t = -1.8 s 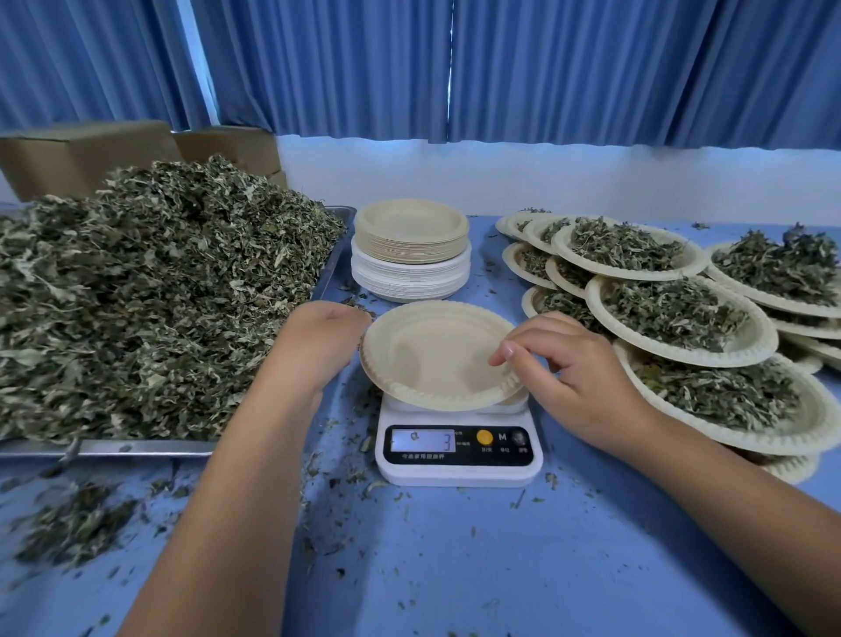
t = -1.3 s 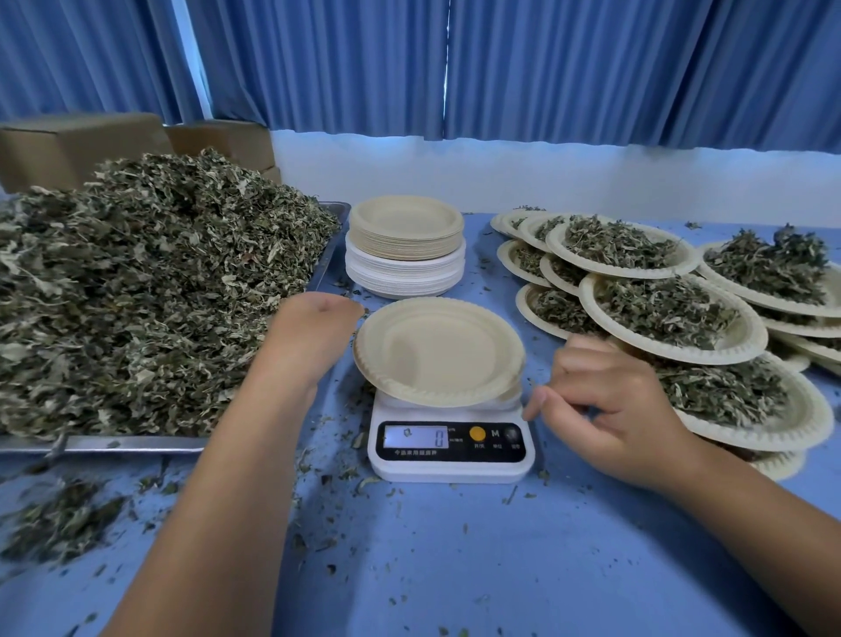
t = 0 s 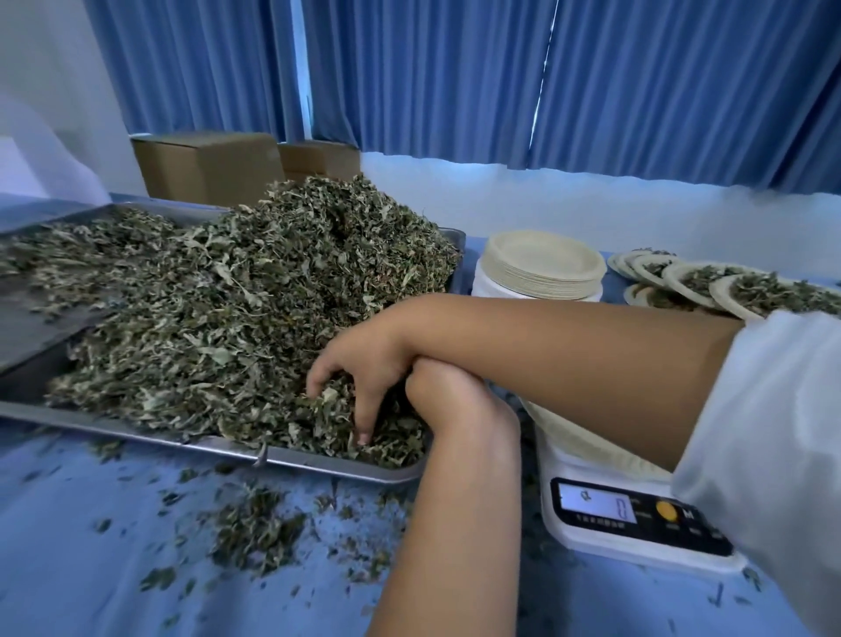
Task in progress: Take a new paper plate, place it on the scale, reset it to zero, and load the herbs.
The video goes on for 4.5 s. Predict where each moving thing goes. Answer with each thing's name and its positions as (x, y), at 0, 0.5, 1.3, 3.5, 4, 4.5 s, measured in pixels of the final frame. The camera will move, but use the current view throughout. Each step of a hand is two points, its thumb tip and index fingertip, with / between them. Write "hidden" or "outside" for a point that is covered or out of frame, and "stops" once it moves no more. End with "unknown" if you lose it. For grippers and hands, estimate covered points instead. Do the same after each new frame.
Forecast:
handful of dried herbs: (342, 401) (357, 316) (628, 347) (612, 418) stops
right hand: (352, 434)/(308, 394) (352, 340)/(341, 319) (591, 371)/(581, 351) unknown

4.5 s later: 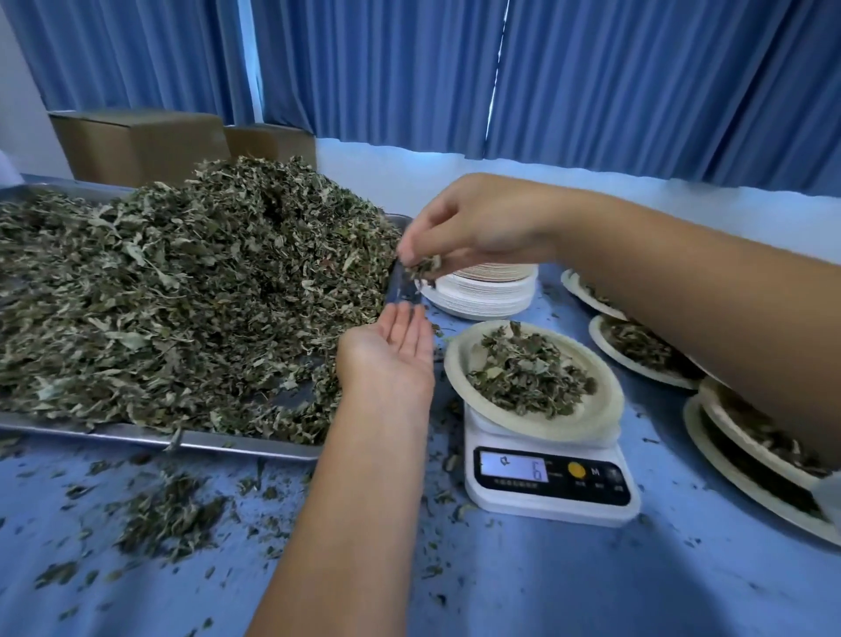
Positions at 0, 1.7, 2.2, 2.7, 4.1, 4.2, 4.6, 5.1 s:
pinch of dried herbs: hidden hidden hidden hidden hidden hidden (501, 358) (506, 331)

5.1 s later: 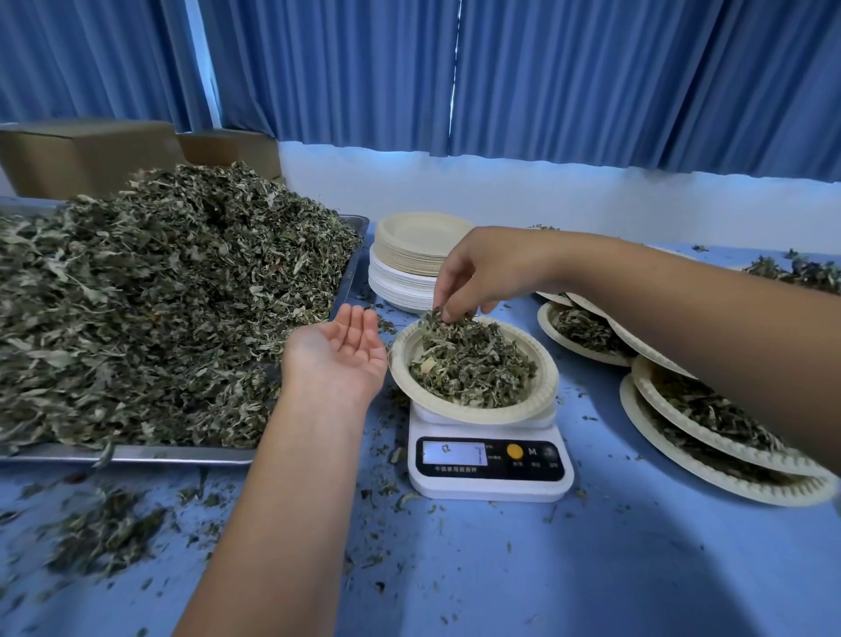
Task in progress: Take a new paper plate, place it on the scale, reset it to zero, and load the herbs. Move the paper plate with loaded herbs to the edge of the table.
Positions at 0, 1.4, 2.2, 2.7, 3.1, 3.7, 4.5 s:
beige paper plate: (474, 368) (474, 367) (685, 238) (733, 254) (732, 269) (728, 263) (728, 263)
left hand: (344, 326)/(358, 303) (395, 351)/(397, 361) (592, 230)/(605, 230) (637, 240)/(655, 243) (646, 249)/(655, 256) (489, 207)/(494, 200) (417, 229)/(431, 236)
right hand: (440, 315)/(434, 310) (526, 329)/(522, 328) (751, 223)/(770, 226) (804, 249)/(817, 251) (799, 262)/(827, 263) (508, 216)/(497, 213) (451, 233)/(463, 250)

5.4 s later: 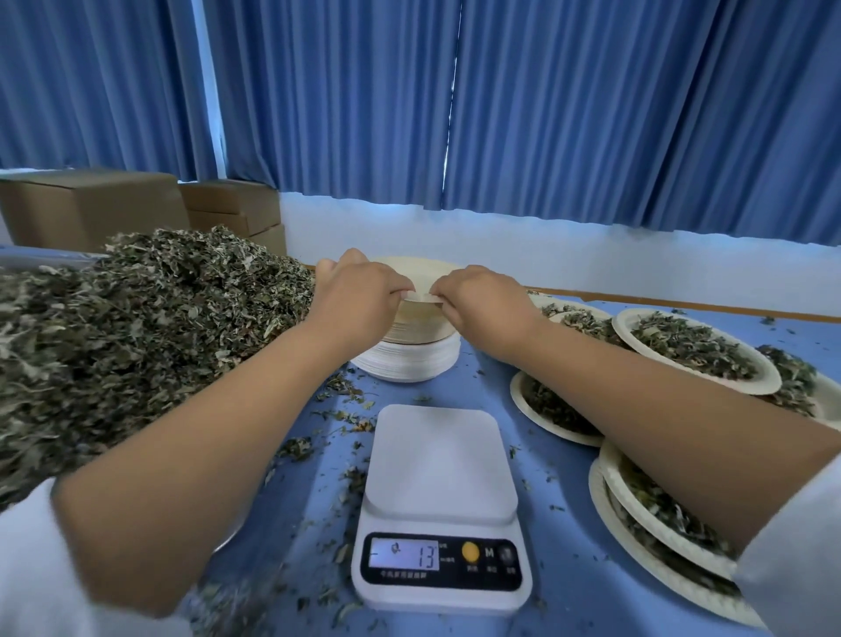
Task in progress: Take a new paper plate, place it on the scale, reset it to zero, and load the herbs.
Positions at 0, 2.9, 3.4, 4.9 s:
beige paper plate: (415, 278) (431, 453) stops
handful of dried herbs: hidden (309, 345) (445, 436) (427, 454)
left hand: (404, 274)/(414, 291) (319, 399)/(322, 388) (313, 402)/(319, 380) (297, 391)/(310, 379)
right hand: (440, 297)/(435, 296) (263, 364)/(267, 340) (423, 465)/(406, 429) (206, 416)/(196, 384)

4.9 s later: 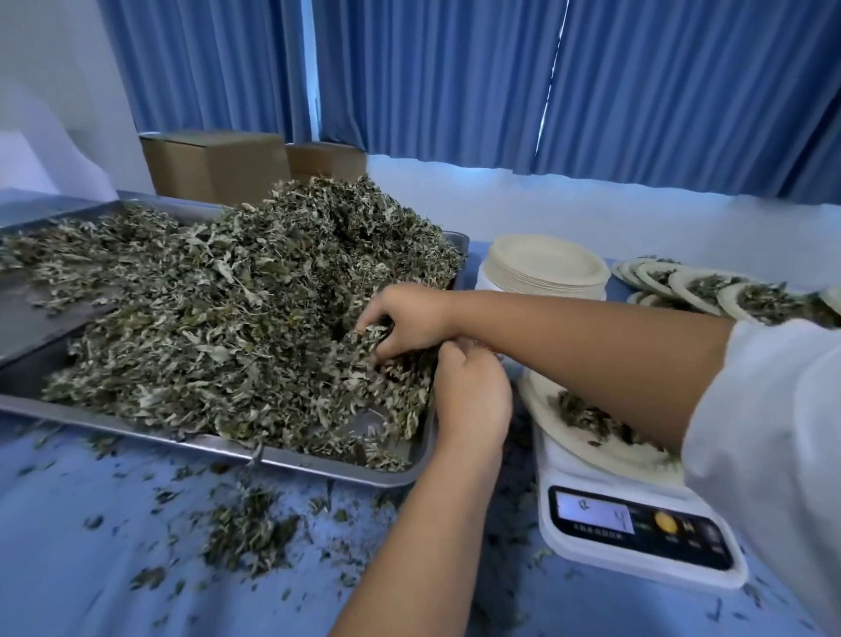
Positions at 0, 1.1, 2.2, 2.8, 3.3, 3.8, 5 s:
beige paper plate: (605, 427) (605, 427) (605, 427) (605, 427) (605, 427) (605, 427) (633, 413)
clump of dried herbs: (372, 341) (402, 283) (602, 372) (643, 316) (636, 318) (394, 304) hidden
left hand: (470, 338)/(473, 329) (472, 340)/(474, 330) (476, 339)/(479, 328) (478, 341)/(480, 330) (478, 342)/(481, 329) (469, 346)/(476, 335) (521, 371)/(537, 389)
right hand: (369, 355)/(355, 325) (382, 284)/(384, 264) (600, 378)/(596, 358) (623, 317)/(623, 320) (621, 320)/(624, 307) (377, 307)/(397, 320) (689, 381)/(656, 370)

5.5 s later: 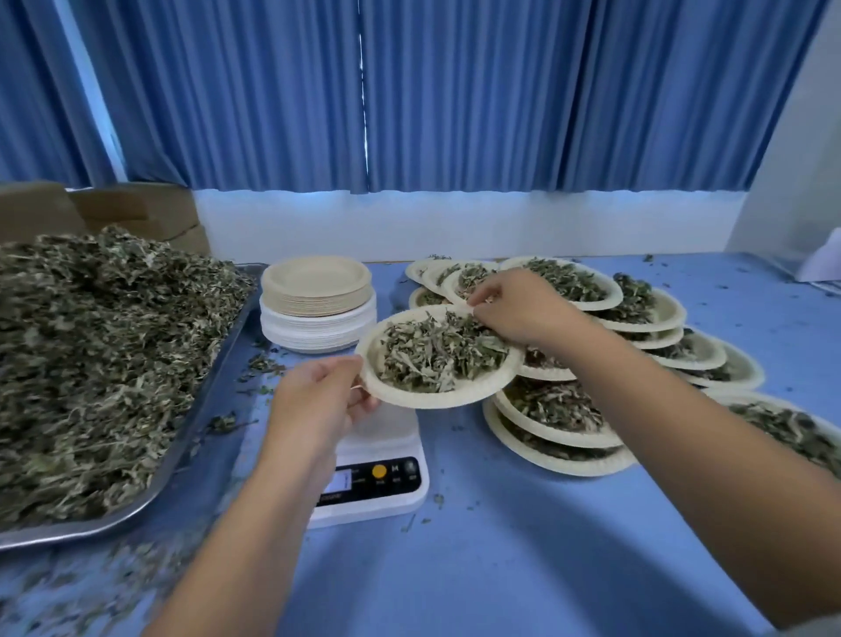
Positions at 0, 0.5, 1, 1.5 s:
beige paper plate: (440, 355) (808, 367) outside outside
left hand: (359, 361)/(373, 364) (641, 365)/(650, 365) (708, 416)/(709, 419) (690, 403)/(696, 414)
right hand: (478, 304)/(466, 311) (720, 309)/(711, 317) (773, 367)/(772, 378) (771, 365)/(762, 372)

